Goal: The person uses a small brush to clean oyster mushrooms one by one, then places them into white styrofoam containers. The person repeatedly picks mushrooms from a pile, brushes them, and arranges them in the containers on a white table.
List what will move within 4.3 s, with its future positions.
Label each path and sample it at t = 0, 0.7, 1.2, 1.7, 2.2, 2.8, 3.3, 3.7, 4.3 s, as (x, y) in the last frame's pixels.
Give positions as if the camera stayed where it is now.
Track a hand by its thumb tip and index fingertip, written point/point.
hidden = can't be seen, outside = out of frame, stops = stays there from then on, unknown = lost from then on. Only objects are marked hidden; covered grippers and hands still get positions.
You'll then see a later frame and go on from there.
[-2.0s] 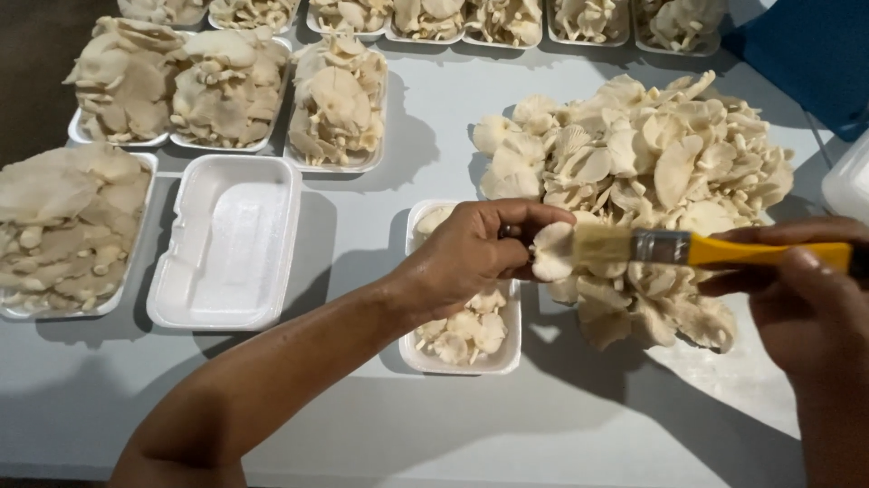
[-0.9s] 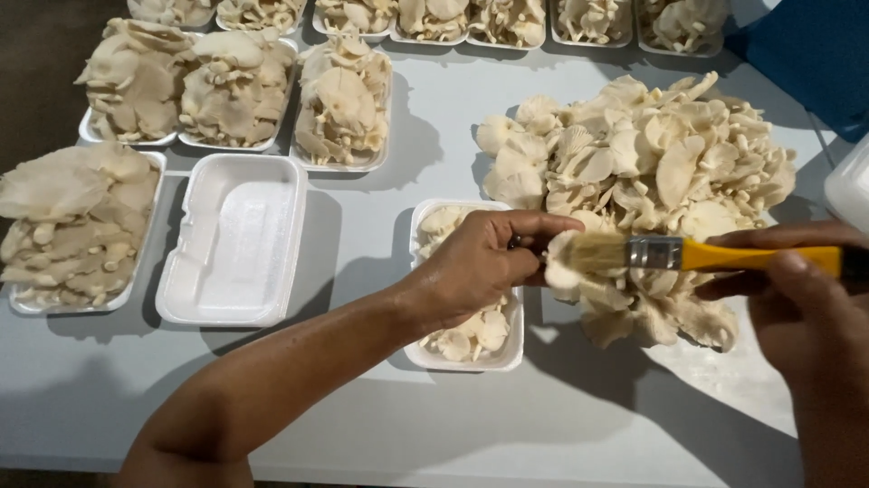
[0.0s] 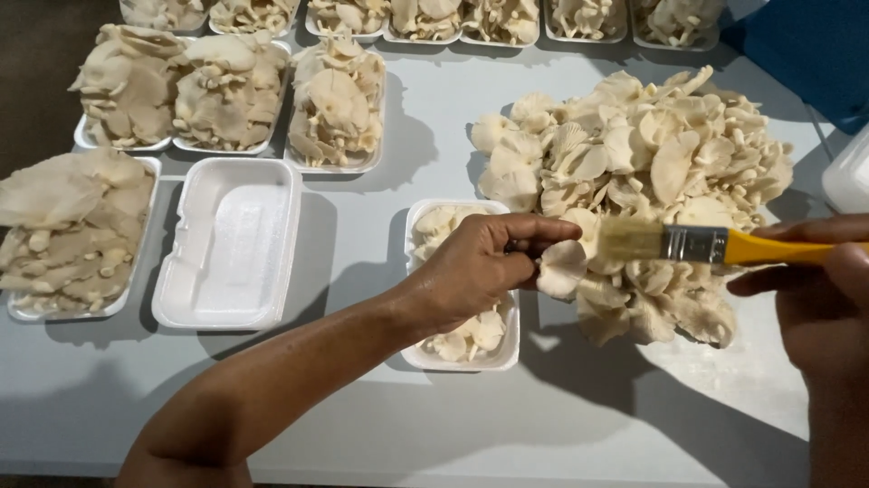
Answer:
yellow-handled paintbrush: (769, 251) (739, 270) (743, 259) (703, 274) (710, 277) (696, 282) (756, 275) (710, 276) (692, 293)
left hand: (534, 269)/(582, 236) (543, 261)/(577, 227) (541, 262)/(580, 232) (548, 262)/(584, 242) (559, 267)/(583, 251) (565, 267)/(587, 260) (562, 257)/(578, 249) (567, 264)/(591, 258) (565, 264)/(588, 263)
right hand: (835, 250)/(807, 236) (805, 265)/(777, 258) (808, 255)/(778, 242) (746, 268)/(719, 254) (760, 272)/(726, 256) (746, 277)/(721, 263) (820, 267)/(789, 251) (767, 274)/(736, 262) (739, 296)/(721, 280)

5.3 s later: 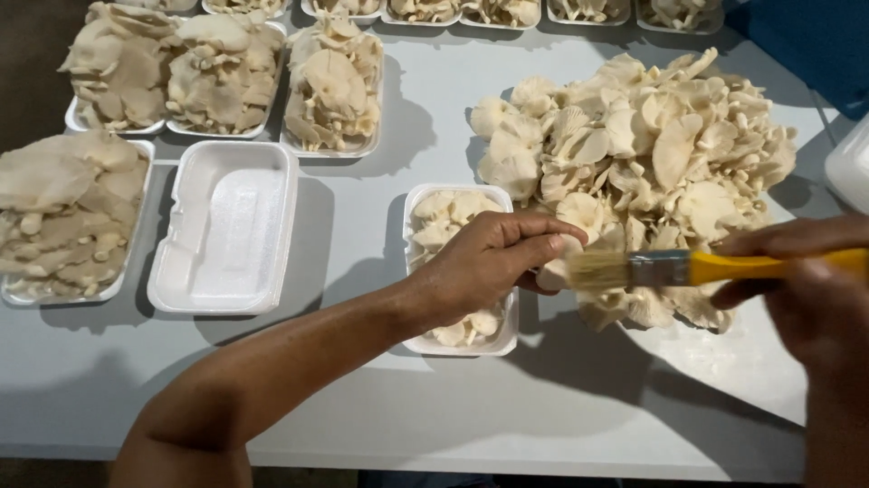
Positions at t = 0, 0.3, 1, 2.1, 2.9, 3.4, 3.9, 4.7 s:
yellow-handled paintbrush: (733, 267) (721, 254) (771, 241) (731, 250) (765, 248) (725, 254) (743, 264) (792, 250)
small round oyster mushroom: (559, 264) (566, 263) (565, 252) stops
left hand: (566, 244)/(590, 241) (553, 277)/(599, 244) (558, 262)/(587, 229) (558, 259)/(589, 250) (556, 258)/(584, 232) (553, 263)/(587, 244) stops
right hand: (803, 262)/(773, 247) (783, 256)/(759, 240) (843, 236)/(800, 221) (793, 247)/(767, 236) (839, 246)/(808, 231) (785, 249)/(762, 232) (816, 263)/(785, 243) (866, 263)/(836, 222)

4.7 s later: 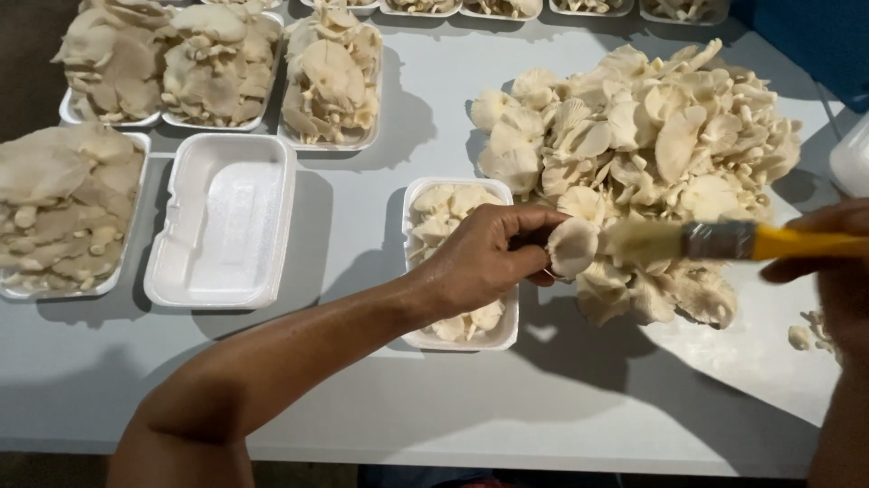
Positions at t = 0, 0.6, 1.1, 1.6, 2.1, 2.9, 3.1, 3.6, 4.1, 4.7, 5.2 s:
yellow-handled paintbrush: (796, 243) (730, 257) (712, 262) (734, 250) (757, 254) (751, 242) (787, 223) (721, 256) (789, 236) (746, 251) (728, 251)
small round oyster mushroom: (572, 247) (570, 267) (572, 263) (571, 269) (569, 257) (570, 261) (572, 258) (573, 280) (578, 266) (574, 245) (575, 243)
left hand: (550, 253)/(588, 237) (556, 272)/(594, 267) (554, 273)/(590, 262) (553, 275)/(594, 271) (556, 267)/(588, 266) (550, 272)/(586, 266) (549, 271)/(590, 262) (545, 284)/(601, 263) (550, 280)/(590, 268) (557, 259)/(583, 230) (564, 262)/(592, 236)
right hand: outside/(840, 214) (794, 251)/(767, 235) (777, 263)/(748, 241) (797, 244)/(770, 230) (838, 244)/(798, 227) (815, 234)/(787, 220) (858, 217)/(825, 199) (778, 248)/(755, 232) (860, 225)/(827, 207) (814, 241)/(782, 226) (795, 249)/(767, 236)

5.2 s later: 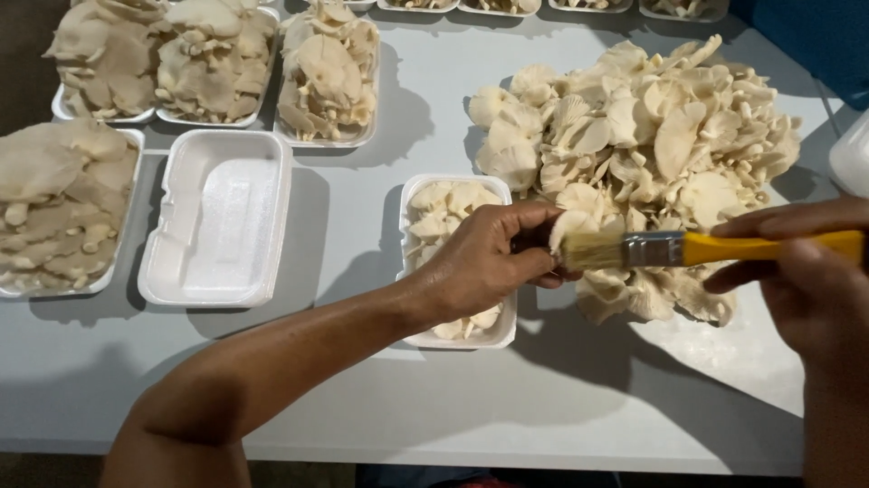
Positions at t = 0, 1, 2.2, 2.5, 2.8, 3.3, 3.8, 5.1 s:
yellow-handled paintbrush: (726, 248) (752, 239) (743, 259) (744, 256) (746, 249) (741, 296) (762, 282) hidden
small round oyster mushroom: (573, 240) (506, 219) (432, 315) (434, 309) (437, 307) (433, 312) hidden hidden
left hand: (562, 259)/(590, 233) (484, 237)/(516, 164) (400, 311)/(426, 286) (408, 304)/(419, 300) (407, 309)/(430, 296) (417, 307)/(428, 301) (509, 300)/(503, 296) (547, 243)/(534, 250)
right hand: (794, 246)/(766, 233) (819, 226)/(785, 215) (807, 255)/(769, 231) (809, 252)/(778, 231) (804, 240)/(757, 223) (789, 296)/(751, 277) (801, 286)/(766, 268) unknown

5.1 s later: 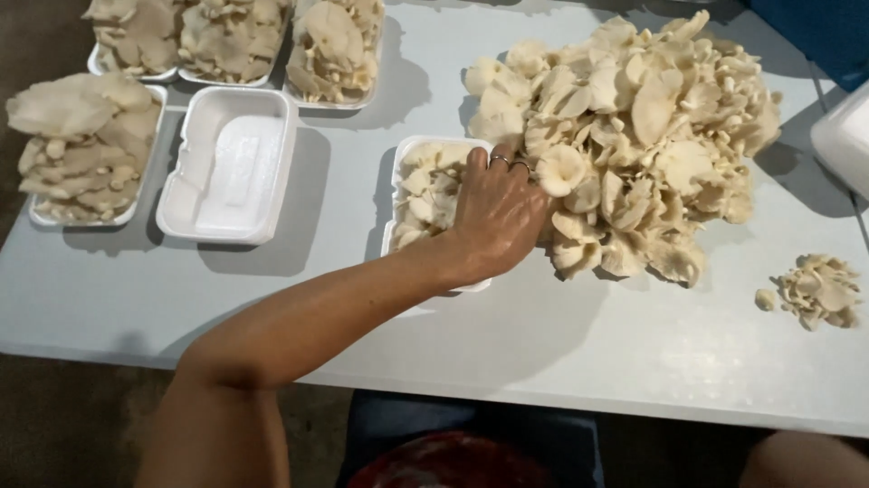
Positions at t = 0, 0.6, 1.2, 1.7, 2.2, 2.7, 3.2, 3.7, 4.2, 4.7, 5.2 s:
yellow-handled paintbrush: hidden hidden hidden hidden (844, 143) (783, 112) (646, 110) (681, 119) (638, 143) (667, 134) (631, 146)
larger fan-shaped oyster mushroom: hidden hidden hidden hidden (603, 236) (596, 211) (520, 140) (519, 134) (519, 137) (504, 123) (509, 114)
left hand: (530, 208)/(518, 215) (524, 208)/(518, 215) (606, 256)/(615, 258) (592, 242)/(608, 255) (626, 285)/(587, 291) (580, 219)/(582, 205) (505, 126)/(530, 112) (502, 133)/(510, 114) (508, 144)/(515, 117) (494, 116)/(505, 102) (483, 96)/(481, 94)

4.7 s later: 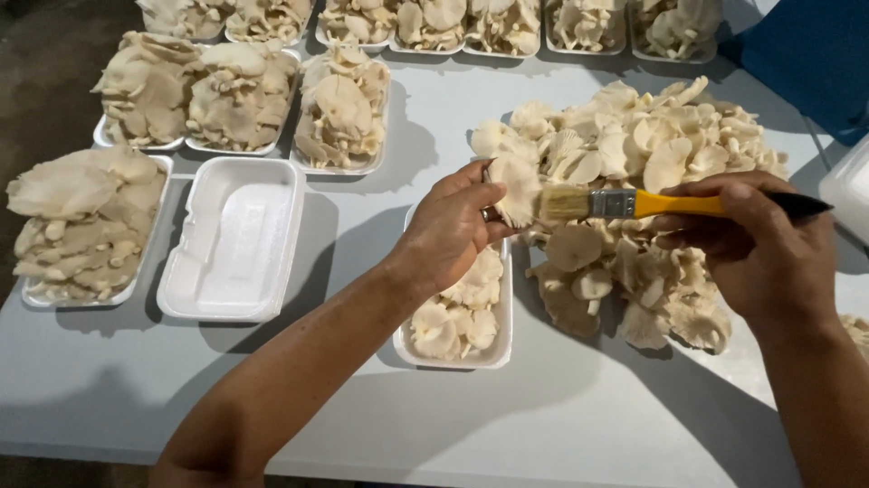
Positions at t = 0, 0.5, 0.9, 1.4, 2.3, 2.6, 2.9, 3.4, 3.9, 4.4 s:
yellow-handled paintbrush: (682, 205) (645, 214) (681, 205) (680, 209) (702, 199) (666, 239) (675, 225) (683, 226) (657, 241) (716, 217)
larger fan-shaped oyster mushroom: (515, 191) (519, 182) (514, 182) (531, 213) (541, 235) (540, 231) (537, 230) (524, 225) (532, 226) (523, 216)
left hand: (505, 186)/(514, 169) (494, 169)/(488, 159) (496, 171)/(498, 155) (513, 187)/(525, 177) (526, 182)/(549, 195) (520, 174)/(541, 196) (519, 171)/(548, 196) (513, 171)/(544, 187) (518, 183)/(534, 176) (512, 180)/(521, 172)
right hand: (719, 191)/(689, 189) (691, 208)/(658, 200) (731, 200)/(693, 193) (722, 199)/(691, 193) (753, 188)/(717, 185) (710, 225)/(688, 231) (718, 209)/(688, 212) (735, 213)/(696, 212) (700, 229)/(674, 229) (779, 203)/(742, 213)

